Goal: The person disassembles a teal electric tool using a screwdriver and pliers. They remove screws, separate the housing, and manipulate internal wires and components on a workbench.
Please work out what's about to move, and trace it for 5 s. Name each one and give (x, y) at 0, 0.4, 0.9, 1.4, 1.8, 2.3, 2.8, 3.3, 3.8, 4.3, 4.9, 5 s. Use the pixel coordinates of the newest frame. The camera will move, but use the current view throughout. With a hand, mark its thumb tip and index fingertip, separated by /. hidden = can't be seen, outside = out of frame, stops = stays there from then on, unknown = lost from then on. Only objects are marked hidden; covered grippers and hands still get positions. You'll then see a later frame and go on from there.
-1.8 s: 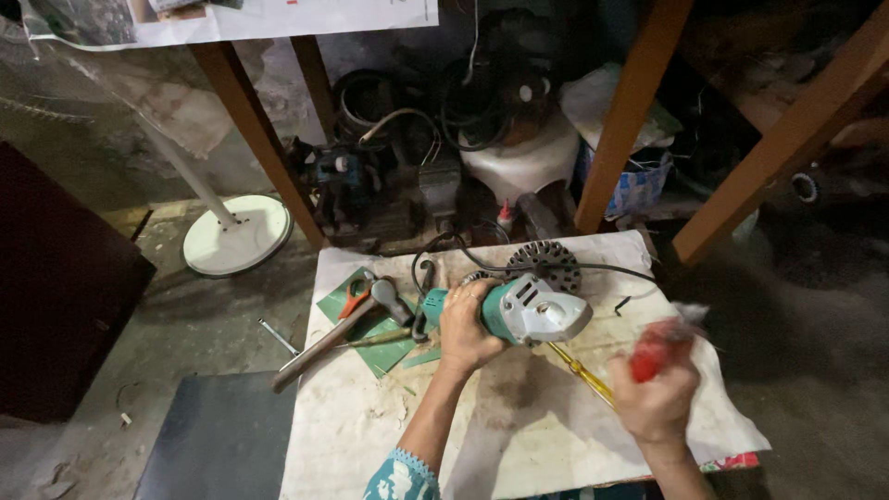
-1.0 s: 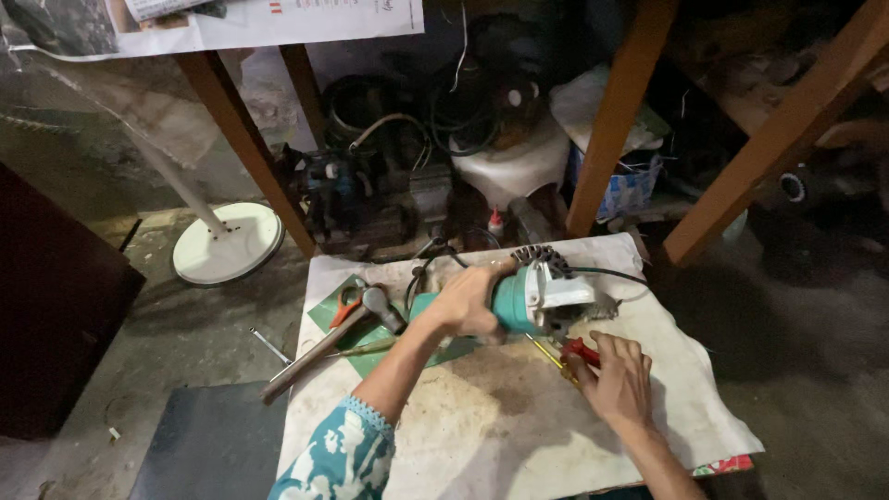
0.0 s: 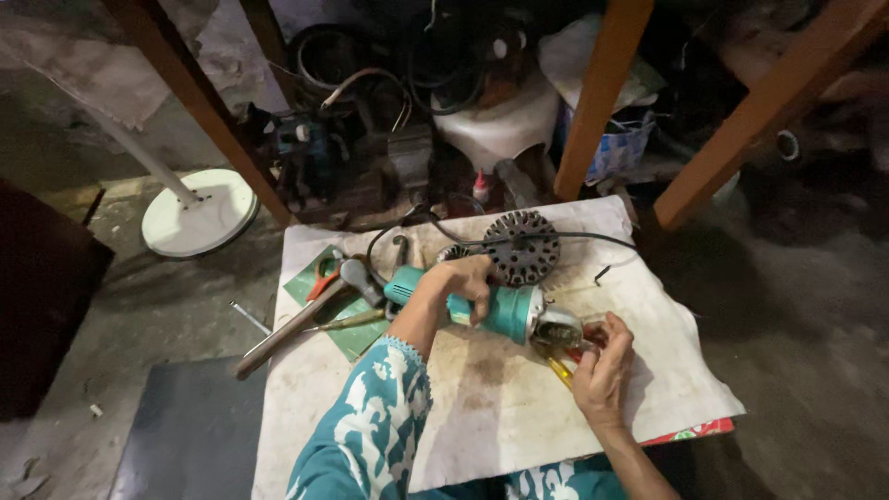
teal angle grinder: (486, 306) (484, 312) (455, 312) (461, 307) (457, 281) (444, 302) (429, 288) (419, 276) (422, 282) stops
yellow-handled screwdriver: (558, 368) (558, 368) (558, 368) (558, 368) (558, 368) (558, 368) (558, 368) (558, 368) (558, 368) (510, 354) (508, 386) (506, 388)
left hand: (473, 320)/(499, 291) (460, 314)/(469, 266) (427, 301)/(438, 305) (476, 297)/(430, 294) (478, 293)/(430, 227) (447, 322)/(439, 257) (439, 276)/(424, 269) (424, 257)/(413, 256) (447, 277)/(401, 274) (440, 287)/(416, 296) stops
right hand: (593, 350)/(610, 316) (599, 345)/(613, 317) (488, 318)/(498, 275) (482, 355)/(496, 307) (466, 340)/(478, 296) (530, 318)/(540, 302) (543, 374)/(564, 343) (548, 373)/(569, 345) (547, 375)/(559, 340) (549, 365)/(566, 361) (555, 395)/(564, 375) (552, 398)/(561, 379)

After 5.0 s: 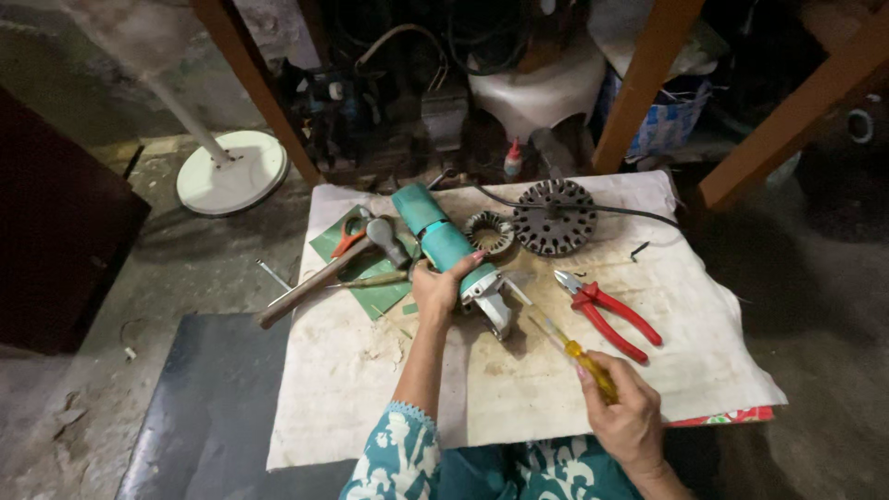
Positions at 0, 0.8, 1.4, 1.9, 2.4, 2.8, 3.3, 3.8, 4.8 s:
yellow-handled screwdriver: (568, 344) (560, 342) (557, 344) (555, 344) (556, 344) (558, 340) (551, 340) (541, 339) (554, 341)
right hand: (583, 371)/(594, 352) (576, 371)/(587, 355) (573, 373)/(584, 356) (571, 373)/(583, 357) (571, 371)/(581, 357) (576, 369)/(580, 350) (570, 372)/(572, 354) (561, 373)/(564, 357) (569, 366)/(581, 345)

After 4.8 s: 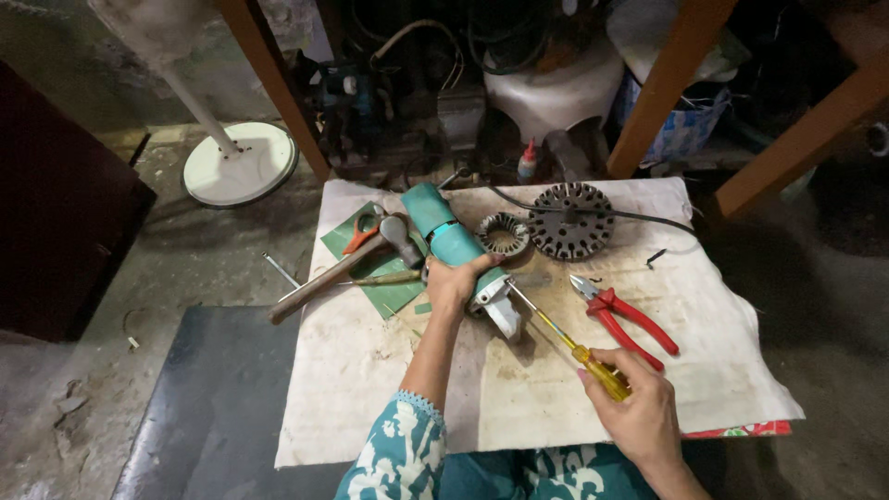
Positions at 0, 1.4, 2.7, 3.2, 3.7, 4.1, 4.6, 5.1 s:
yellow-handled screwdriver: (575, 349) (561, 358) (577, 306) (577, 325) (561, 353) (566, 355) stops
left hand: (496, 258)/(457, 256) (493, 255)/(444, 257) (443, 248)/(496, 249) (450, 251)/(485, 250) (454, 251)/(488, 251) (454, 250)/(490, 251) (458, 250)/(490, 251) (470, 257)/(487, 252)
right hand: (585, 372)/(597, 352) (575, 381)/(569, 373) (580, 329)/(594, 309) (582, 350)/(597, 322) (578, 391)/(583, 365) (584, 393)/(589, 367) (589, 395)/(590, 369) (579, 383)/(584, 365)

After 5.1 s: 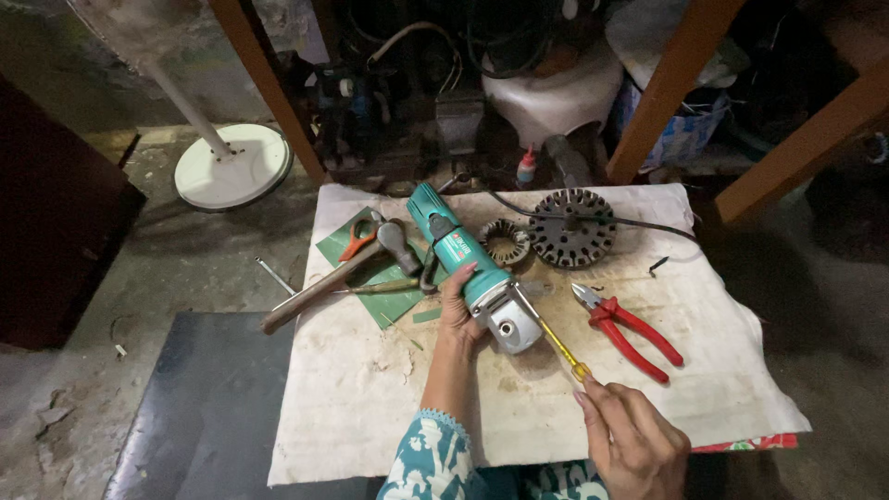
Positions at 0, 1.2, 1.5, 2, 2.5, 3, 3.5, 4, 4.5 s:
yellow-handled screwdriver: (575, 364) (579, 359) (579, 353) (576, 357) (571, 359) (576, 356) (592, 347) (586, 351) (581, 355)
right hand: (585, 398)/(591, 380) (596, 398)/(592, 376) (603, 399)/(594, 364) (589, 400)/(582, 362) (579, 390)/(578, 367) (589, 382)/(585, 363) (611, 382)/(604, 349) (605, 388)/(599, 355) (598, 392)/(594, 359)

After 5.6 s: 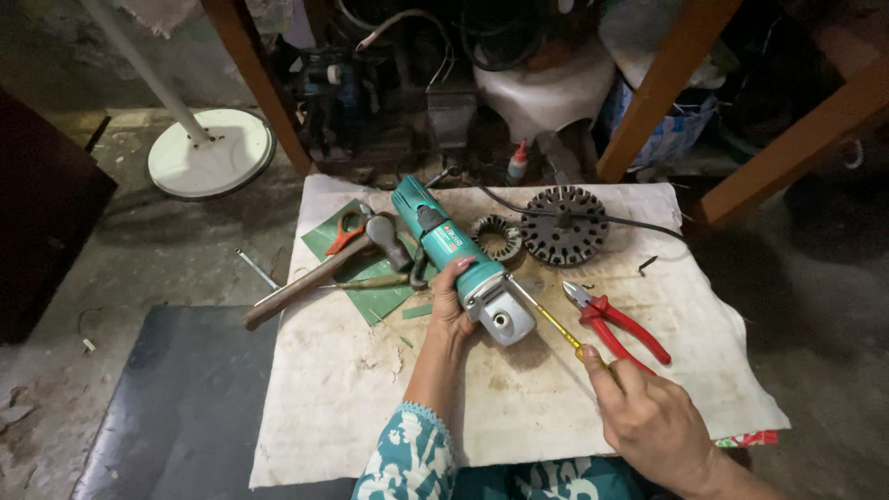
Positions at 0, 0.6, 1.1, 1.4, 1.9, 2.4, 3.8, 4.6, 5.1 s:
teal angle grinder: (460, 257) (459, 256) (459, 256) (460, 254) (458, 253) (460, 255) (457, 257) (480, 260) (479, 254)
yellow-handled screwdriver: (576, 346) (572, 350) (573, 353) (578, 349) (579, 347) (576, 348) (582, 349) (584, 321) (584, 321)
left hand: (467, 259)/(478, 254) (467, 258)/(477, 253) (467, 258)/(477, 253) (468, 258)/(478, 253) (464, 254)/(475, 248) (464, 255)/(474, 249) (465, 258)/(478, 253) (489, 285)/(483, 242) (464, 300)/(456, 225)
right hand: (611, 395)/(587, 348) (584, 388)/(577, 351) (582, 378)/(585, 358) (590, 370)/(584, 360) (592, 365)/(589, 355) (585, 379)/(586, 356) (601, 363)/(592, 359) (569, 335)/(585, 306) (566, 330)/(588, 301)

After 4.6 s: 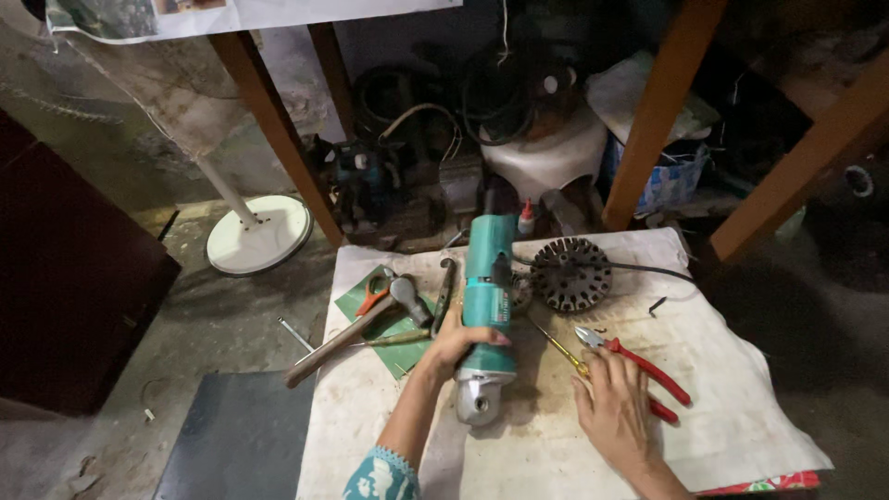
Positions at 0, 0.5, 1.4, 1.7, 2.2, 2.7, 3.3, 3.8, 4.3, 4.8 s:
teal angle grinder: (486, 317) (485, 311) (478, 336) (479, 341) (472, 344) stops
yellow-handled screwdriver: (578, 364) (578, 364) (578, 364) (578, 364) (586, 394) (572, 296) (523, 281) (528, 280) (515, 277) (525, 291)
left hand: (494, 339)/(489, 300) (474, 355)/(462, 286) (466, 346)/(468, 323) (496, 377)/(475, 322) (519, 362)/(482, 315) stops
right hand: (575, 383)/(587, 353) (573, 378)/(590, 348) (568, 375)/(592, 346) (570, 375)/(589, 351) (591, 418)/(607, 409) (602, 285)/(617, 256) (537, 271)/(539, 235) (548, 270)/(533, 243) (533, 234)/(524, 257) (566, 255)/(553, 282)

